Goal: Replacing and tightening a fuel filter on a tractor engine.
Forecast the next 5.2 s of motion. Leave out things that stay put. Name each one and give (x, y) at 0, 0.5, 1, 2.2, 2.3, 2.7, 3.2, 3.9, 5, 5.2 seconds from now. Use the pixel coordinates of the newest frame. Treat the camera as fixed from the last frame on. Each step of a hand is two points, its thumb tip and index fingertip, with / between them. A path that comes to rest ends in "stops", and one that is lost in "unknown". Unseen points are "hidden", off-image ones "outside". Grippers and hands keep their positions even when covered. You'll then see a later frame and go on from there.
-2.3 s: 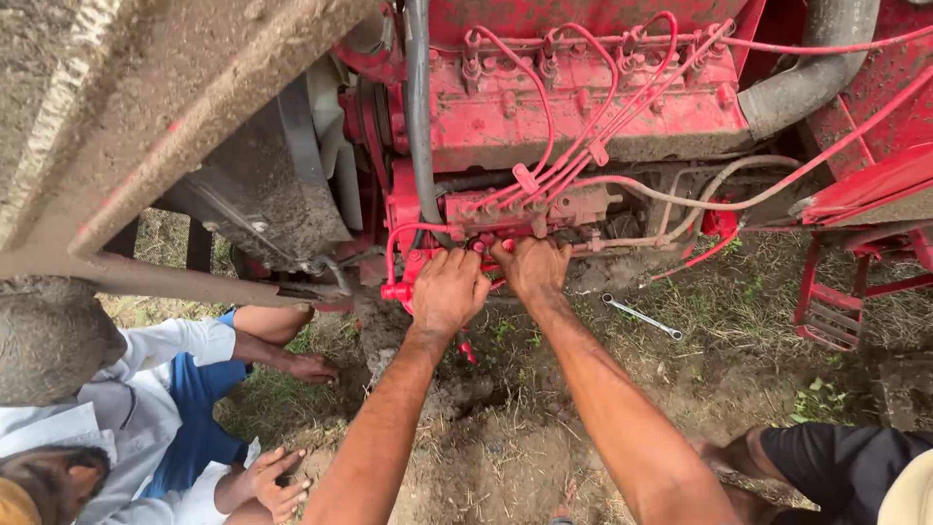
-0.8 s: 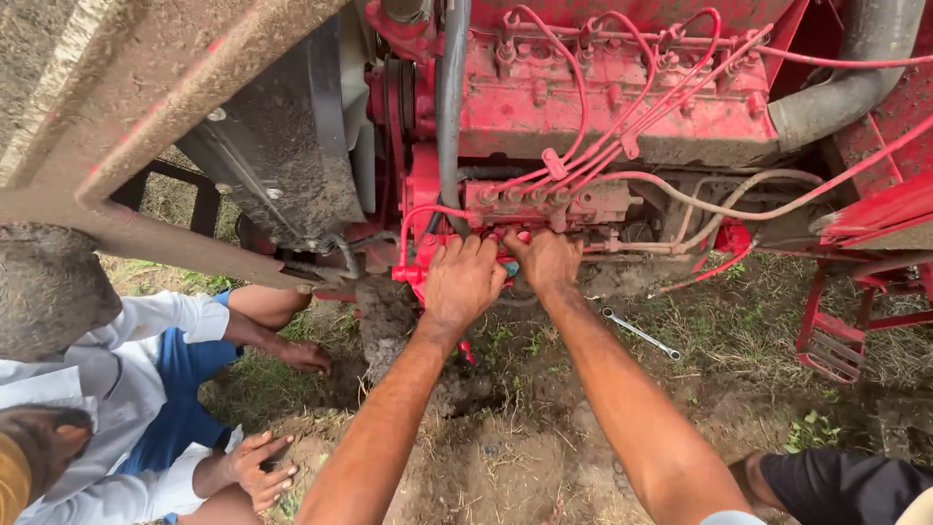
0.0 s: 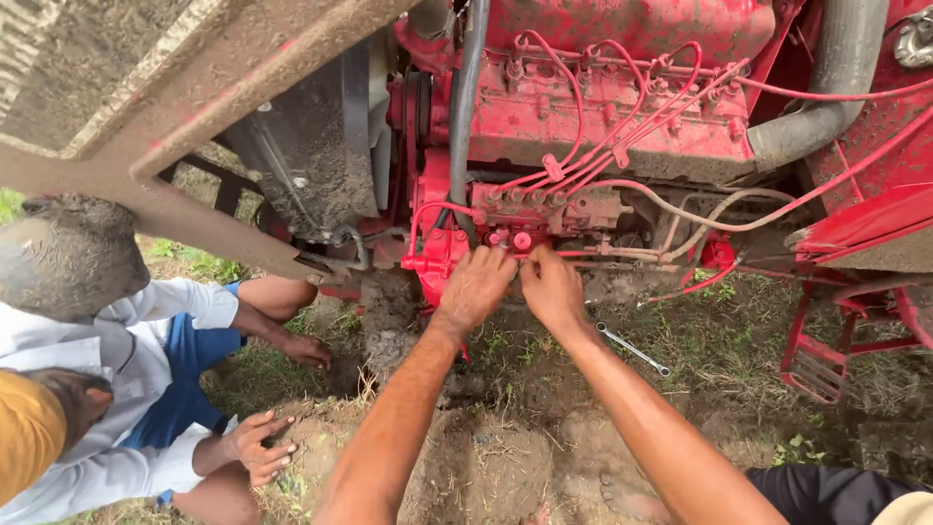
left hand: (506, 286)/(505, 269) (523, 294)/(518, 276) (515, 297)/(517, 284) (509, 297)/(511, 289) (510, 295)/(510, 288) (509, 297)/(510, 290) (510, 295)/(510, 287) (507, 293)/(508, 284) (503, 303)/(504, 292) (506, 304)/(508, 293)
right hand: (525, 266)/(533, 264) (479, 283)/(467, 254) (541, 262)/(548, 253) (512, 234)/(532, 250) (516, 236)/(535, 259) (521, 239)/(536, 266) (516, 233)/(531, 250) (510, 237)/(526, 252) (511, 241)/(528, 263) (504, 238)/(523, 259)

